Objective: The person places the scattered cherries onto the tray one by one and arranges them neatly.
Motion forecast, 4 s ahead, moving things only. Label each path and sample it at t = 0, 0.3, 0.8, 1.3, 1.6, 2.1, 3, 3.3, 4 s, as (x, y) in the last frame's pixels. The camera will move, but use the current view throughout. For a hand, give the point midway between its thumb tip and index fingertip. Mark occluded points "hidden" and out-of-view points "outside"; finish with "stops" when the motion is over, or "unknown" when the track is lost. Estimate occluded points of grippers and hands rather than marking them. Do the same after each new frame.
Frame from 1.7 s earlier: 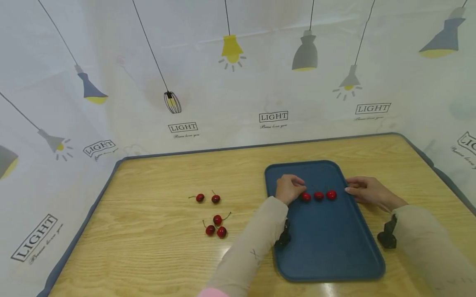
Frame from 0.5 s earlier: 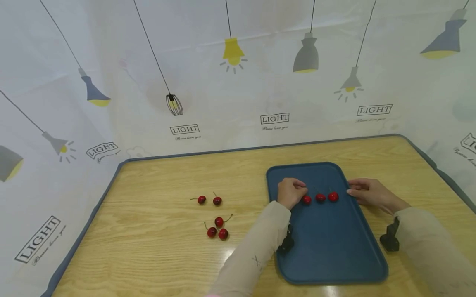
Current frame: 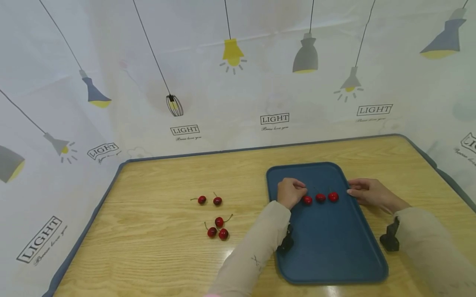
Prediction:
left hand: (303, 187) (303, 186) (303, 186) (299, 185) (291, 181) (272, 185) (229, 200) (229, 209) (233, 214)

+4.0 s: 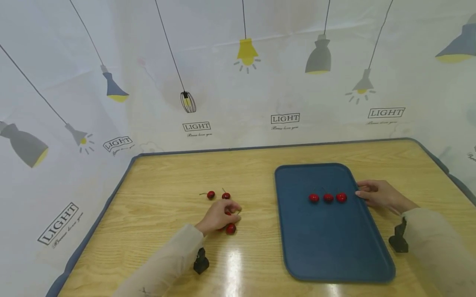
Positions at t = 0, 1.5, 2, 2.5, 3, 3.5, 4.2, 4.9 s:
red cherry: (228, 214) (228, 214) (230, 216) (231, 217) (233, 219) (237, 219) (251, 217) (266, 214)
left hand: (241, 210) (241, 209) (240, 208) (242, 205) (243, 206) (245, 205) (251, 201) (267, 200)

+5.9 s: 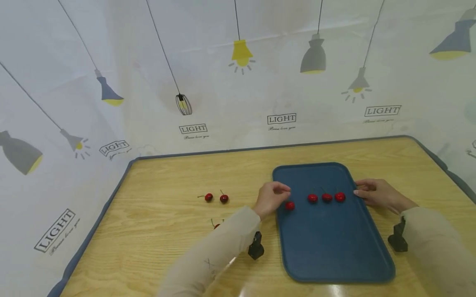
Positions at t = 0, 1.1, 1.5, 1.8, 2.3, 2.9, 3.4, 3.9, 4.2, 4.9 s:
red cherry: (289, 205) (298, 198) stops
left hand: (288, 190) (295, 186) (295, 187) (295, 187) (295, 187) (291, 181) (278, 180) (251, 191) (240, 202) (235, 219)

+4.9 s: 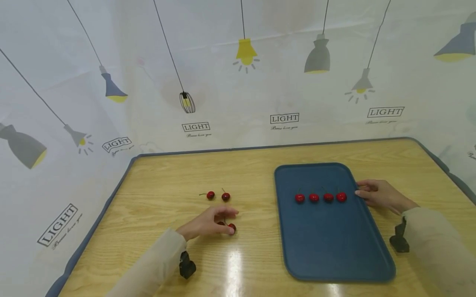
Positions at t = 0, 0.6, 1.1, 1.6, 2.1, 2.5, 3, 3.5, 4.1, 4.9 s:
red cherry: (231, 228) (231, 228) (231, 227) (231, 228) (236, 227) (234, 226) (235, 221) (240, 223) (242, 222) (245, 221)

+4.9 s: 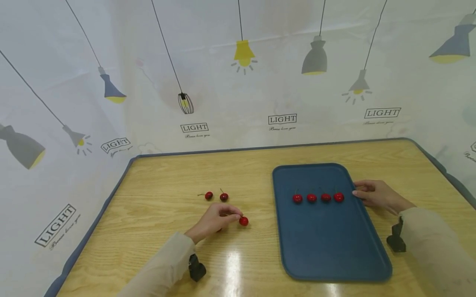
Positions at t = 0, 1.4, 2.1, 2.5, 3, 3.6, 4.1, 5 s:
red cherry: (243, 221) (304, 226) (339, 227) (350, 227) stops
left hand: (242, 212) (305, 212) (338, 211) (346, 212) (345, 212) (345, 212) (343, 212) (341, 213)

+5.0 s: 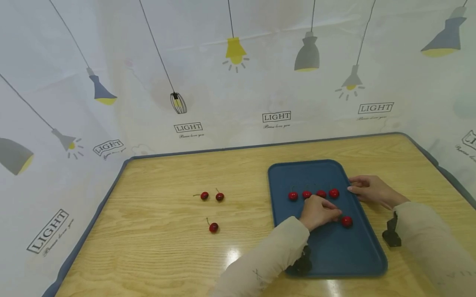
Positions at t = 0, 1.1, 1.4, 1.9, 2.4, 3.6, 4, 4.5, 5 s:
left hand: (336, 209) (293, 209) (271, 199) (231, 206) (218, 212) (214, 215) (215, 216) (216, 217) (220, 216)

